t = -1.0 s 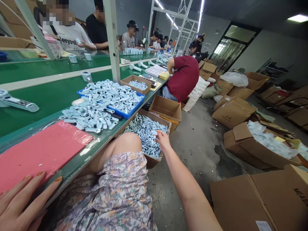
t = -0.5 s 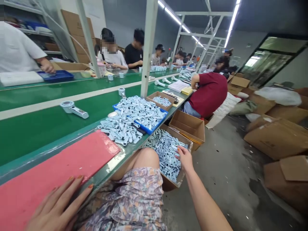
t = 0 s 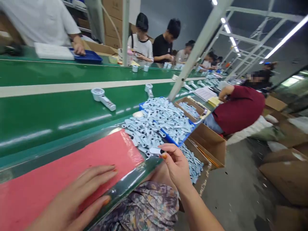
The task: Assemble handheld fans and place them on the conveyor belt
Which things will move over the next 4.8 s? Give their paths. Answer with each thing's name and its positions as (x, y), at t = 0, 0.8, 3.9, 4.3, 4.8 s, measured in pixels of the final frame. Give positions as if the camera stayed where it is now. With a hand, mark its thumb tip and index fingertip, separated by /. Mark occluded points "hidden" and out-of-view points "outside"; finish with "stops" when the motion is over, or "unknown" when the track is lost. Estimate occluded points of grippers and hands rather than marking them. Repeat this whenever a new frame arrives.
light blue cover with black window: (156, 151) (108, 154) hidden hidden hidden
left hand: (103, 195)/(114, 176) (97, 151)/(100, 158) (108, 178)/(113, 149) (102, 153)/(104, 142) (100, 148)/(100, 143)
right hand: (163, 153)/(161, 150) (115, 155)/(115, 151) unknown

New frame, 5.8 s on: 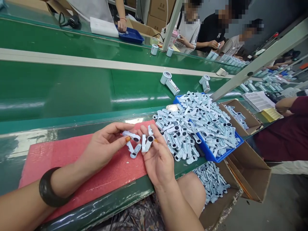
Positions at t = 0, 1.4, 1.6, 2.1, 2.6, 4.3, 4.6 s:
handful of light blue covers: (140, 142) (137, 144) (138, 146) (138, 146) (132, 142) hidden hidden
left hand: (133, 136)/(132, 129) (131, 133)/(131, 128) (131, 132)/(132, 128) (132, 135)/(133, 130) (124, 130)/(127, 124) unknown
right hand: (154, 140)/(152, 125) (145, 141)/(143, 131) (150, 142)/(142, 134) (154, 151)/(147, 138) (123, 150)/(125, 142) (192, 179)/(193, 180) (230, 191)/(226, 187)

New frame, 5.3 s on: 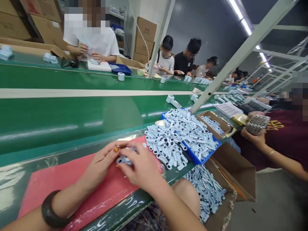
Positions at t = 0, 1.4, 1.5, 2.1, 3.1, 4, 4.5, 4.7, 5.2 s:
handful of light blue covers: (125, 158) (132, 164) (132, 164) (129, 167) (129, 165) (133, 155) (137, 157) (138, 157) (149, 141)
light blue cover with black window: hidden hidden hidden hidden hidden (130, 199) (127, 211) (138, 192) (157, 154)
left hand: (120, 148)/(127, 144) (121, 162)/(134, 154) (121, 162)/(134, 154) (126, 159)/(132, 149) (121, 165)/(119, 166) (123, 153)/(121, 151) (127, 165)/(131, 148) (130, 159)/(138, 151) (143, 142)/(146, 138)
right hand: (119, 164)/(117, 152) (153, 160)/(147, 152) (153, 161)/(146, 153) (129, 169)/(131, 160) (133, 172)/(133, 159) (151, 154)/(140, 152) (128, 215)/(131, 206) (133, 199)/(137, 192) (157, 155)/(157, 151)

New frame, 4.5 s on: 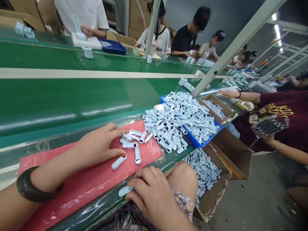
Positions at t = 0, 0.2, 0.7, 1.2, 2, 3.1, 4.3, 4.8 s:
handful of light blue covers: (135, 141) (136, 141) (148, 125) hidden hidden hidden hidden hidden
light blue cover with round hole: (119, 162) (119, 162) (119, 162) (126, 152) outside outside outside (27, 158)
light blue cover with black window: (126, 191) (136, 174) (156, 137) hidden hidden hidden hidden hidden
left hand: (125, 149)/(128, 132) (128, 143)/(136, 135) (141, 125)/(145, 122) (127, 152)/(124, 156) outside outside outside outside
right hand: (128, 194)/(131, 186) (132, 180)/(136, 174) (157, 139)/(157, 134) (134, 155)/(129, 147) outside outside outside (19, 154)/(27, 157)

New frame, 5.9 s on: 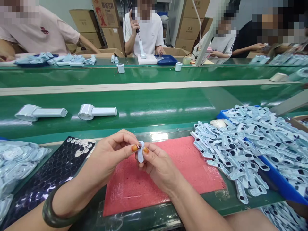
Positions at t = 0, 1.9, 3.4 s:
light blue cover with round hole: (141, 152) (190, 174) (165, 180)
light blue handheld fan body: (96, 112) hidden (158, 180)
right hand: (143, 148)/(138, 152) (195, 179)/(190, 173) (166, 189)/(161, 171)

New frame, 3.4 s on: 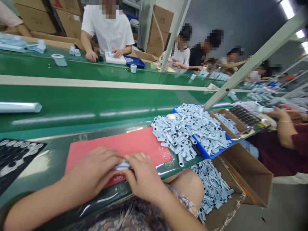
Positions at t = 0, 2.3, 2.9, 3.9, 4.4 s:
light blue cover with round hole: (123, 166) (155, 161) (133, 156) (132, 170) (166, 157)
light blue handheld fan body: (118, 167) (128, 100) stops
light blue handheld fan body: (17, 107) (118, 152) (120, 157) (127, 174) (124, 154)
left hand: (117, 171)/(124, 166) (118, 154)/(116, 150) (129, 158)/(132, 156) (126, 174)/(133, 167) (118, 146)/(123, 145)
right hand: (123, 173)/(121, 159) (159, 165)/(159, 162) (135, 158)/(135, 156) (133, 175)/(131, 161) (163, 160)/(162, 152)

